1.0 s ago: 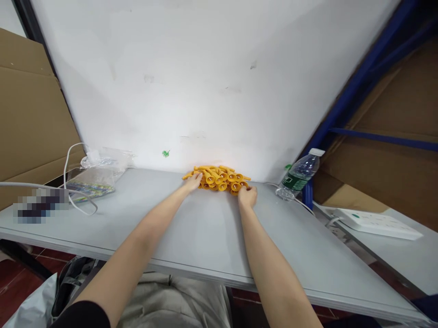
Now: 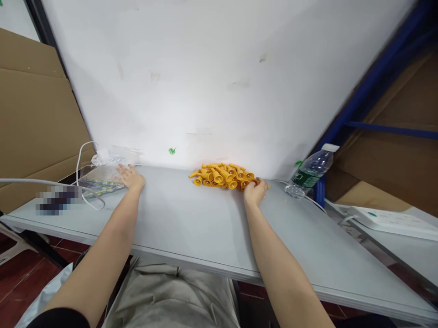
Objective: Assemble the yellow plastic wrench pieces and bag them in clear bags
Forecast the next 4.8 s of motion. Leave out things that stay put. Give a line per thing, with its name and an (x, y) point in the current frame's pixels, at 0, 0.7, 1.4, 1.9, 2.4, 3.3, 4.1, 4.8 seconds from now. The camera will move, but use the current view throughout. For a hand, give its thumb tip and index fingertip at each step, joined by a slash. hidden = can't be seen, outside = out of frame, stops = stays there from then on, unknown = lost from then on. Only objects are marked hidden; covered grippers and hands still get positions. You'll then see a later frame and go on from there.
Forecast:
clear bag with colorful header: (105, 178) (109, 178) (168, 178) (165, 180) (162, 179) (157, 181) (155, 179) (173, 180)
yellow plastic wrench piece: hidden hidden hidden hidden (202, 180) (189, 184) (188, 186) (184, 189)
left hand: (138, 175)/(129, 166) (129, 175)/(126, 168) (161, 186)/(173, 179) (160, 181)/(160, 177) (156, 184)/(157, 179) (156, 183)/(152, 178) (170, 188)/(169, 186) (169, 179)/(170, 177)
right hand: (254, 184)/(254, 177) (254, 184)/(254, 177) (254, 183)/(256, 176) (216, 176)/(214, 167) (210, 178)/(205, 173) (197, 187)/(193, 180) (195, 193)/(194, 186) (186, 195)/(186, 188)

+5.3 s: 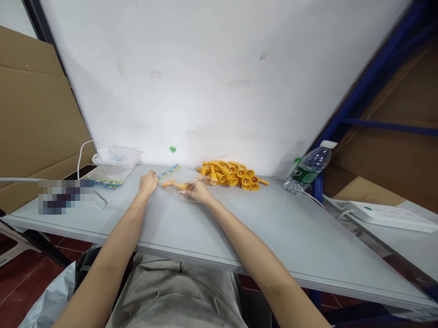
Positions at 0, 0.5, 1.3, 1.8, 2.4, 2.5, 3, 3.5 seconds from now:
clear bag with colorful header: (179, 181) (175, 181) (169, 182) (168, 182) (167, 184) (168, 183) (168, 183) (171, 186)
yellow plastic wrench piece: (177, 186) (171, 182) (160, 185) (161, 185) (161, 187) (162, 186) (161, 186) (165, 190)
yellow plastic wrench piece: hidden hidden hidden (203, 171) (198, 175) (203, 173) (196, 178) (182, 187)
left hand: (153, 175)/(157, 174) (151, 174)/(155, 173) (155, 182)/(158, 176) (154, 179)/(156, 177) (155, 179)/(156, 180) (155, 179)/(156, 181) (154, 178)/(156, 181) (161, 181)/(164, 180)
right hand: (183, 192)/(185, 191) (176, 190)/(177, 184) (191, 174)/(186, 172) (195, 179)/(194, 180) (203, 176)/(201, 173) (206, 173)/(205, 169) (203, 175)/(201, 172) (186, 190)/(185, 187)

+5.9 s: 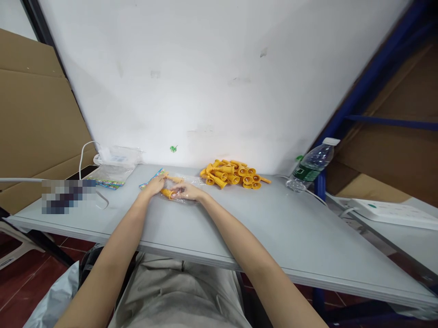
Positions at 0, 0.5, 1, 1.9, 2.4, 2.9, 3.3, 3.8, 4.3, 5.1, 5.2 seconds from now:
yellow plastic wrench piece: (173, 179) (171, 180) (168, 177) (163, 176) (163, 177) (163, 176) (166, 177) (166, 179) (166, 180) (171, 177) (170, 176)
yellow plastic wrench piece: hidden hidden hidden (205, 173) (206, 170) (193, 175) (185, 178) (186, 175) (185, 177) (178, 184) (177, 183)
left hand: (163, 180)/(169, 175) (162, 180)/(167, 175) (159, 177)/(162, 173) (155, 178)/(155, 173) (154, 178)/(154, 173) (155, 177)/(155, 173) (158, 178)/(161, 173) (158, 179)/(162, 176) (158, 178)/(162, 177) (165, 177)/(167, 171) (164, 177)/(167, 171)
right hand: (171, 198)/(169, 192) (169, 196)/(168, 193) (185, 181)/(180, 181) (208, 176)/(208, 171) (212, 169)/(211, 160) (200, 168)/(202, 164) (192, 179)/(192, 180) (194, 175)/(197, 180) (192, 177)/(194, 182) (187, 181)/(186, 183) (186, 181)/(184, 180)

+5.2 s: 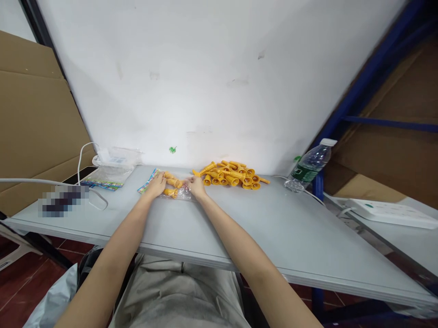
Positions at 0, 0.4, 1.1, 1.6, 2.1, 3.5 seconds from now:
yellow plastic wrench piece: (170, 177) (166, 176) (162, 175) (162, 175) (161, 175) (168, 177)
yellow plastic wrench piece: (201, 172) (201, 172) (201, 172) (200, 169) (196, 170) (187, 182)
left hand: (164, 178)/(166, 172) (160, 178)/(161, 173) (156, 177)/(156, 172) (156, 177)/(157, 172) (156, 177)/(157, 173) (161, 174)/(165, 174)
right hand: (185, 181)/(184, 181) (199, 180)/(194, 173) (196, 181)/(193, 177) (193, 180)/(192, 169) (190, 177)/(190, 174) (189, 186)/(185, 183)

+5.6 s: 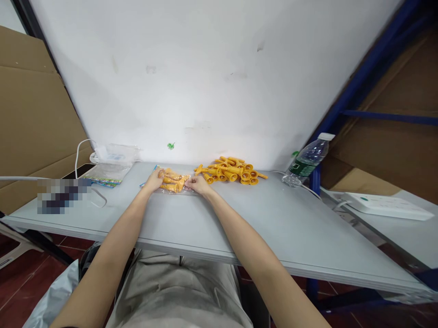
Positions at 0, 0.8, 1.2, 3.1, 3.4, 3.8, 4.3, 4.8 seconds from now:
yellow plastic wrench piece: (204, 171) (204, 173) (200, 170) (186, 181) (183, 182) (181, 183) stops
left hand: (163, 175)/(165, 170) (154, 172)/(155, 168) (159, 171)/(161, 168) unknown
right hand: (184, 185)/(186, 185) (207, 175)/(205, 174) (200, 167)/(201, 164) (187, 181)/(190, 183) (183, 180)/(188, 183) (185, 183)/(190, 186) (184, 184)/(187, 186) (189, 176)/(188, 182)

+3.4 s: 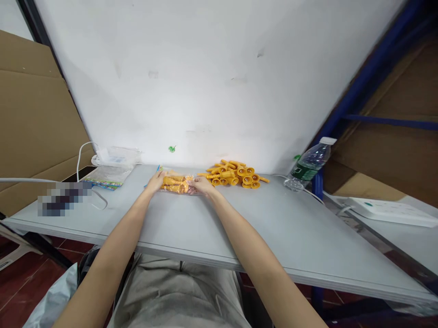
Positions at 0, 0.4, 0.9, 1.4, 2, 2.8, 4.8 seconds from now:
clear bag with colorful header: (175, 184) (175, 184) (174, 184) (173, 182) (171, 187) (179, 195) (179, 194)
yellow plastic wrench piece: hidden (170, 189) (168, 188) (169, 187) (164, 196) hidden hidden
right hand: (184, 183)/(189, 186) (186, 186)/(190, 189) (185, 187)/(188, 189) (190, 179)/(188, 185) (198, 178)/(197, 177) stops

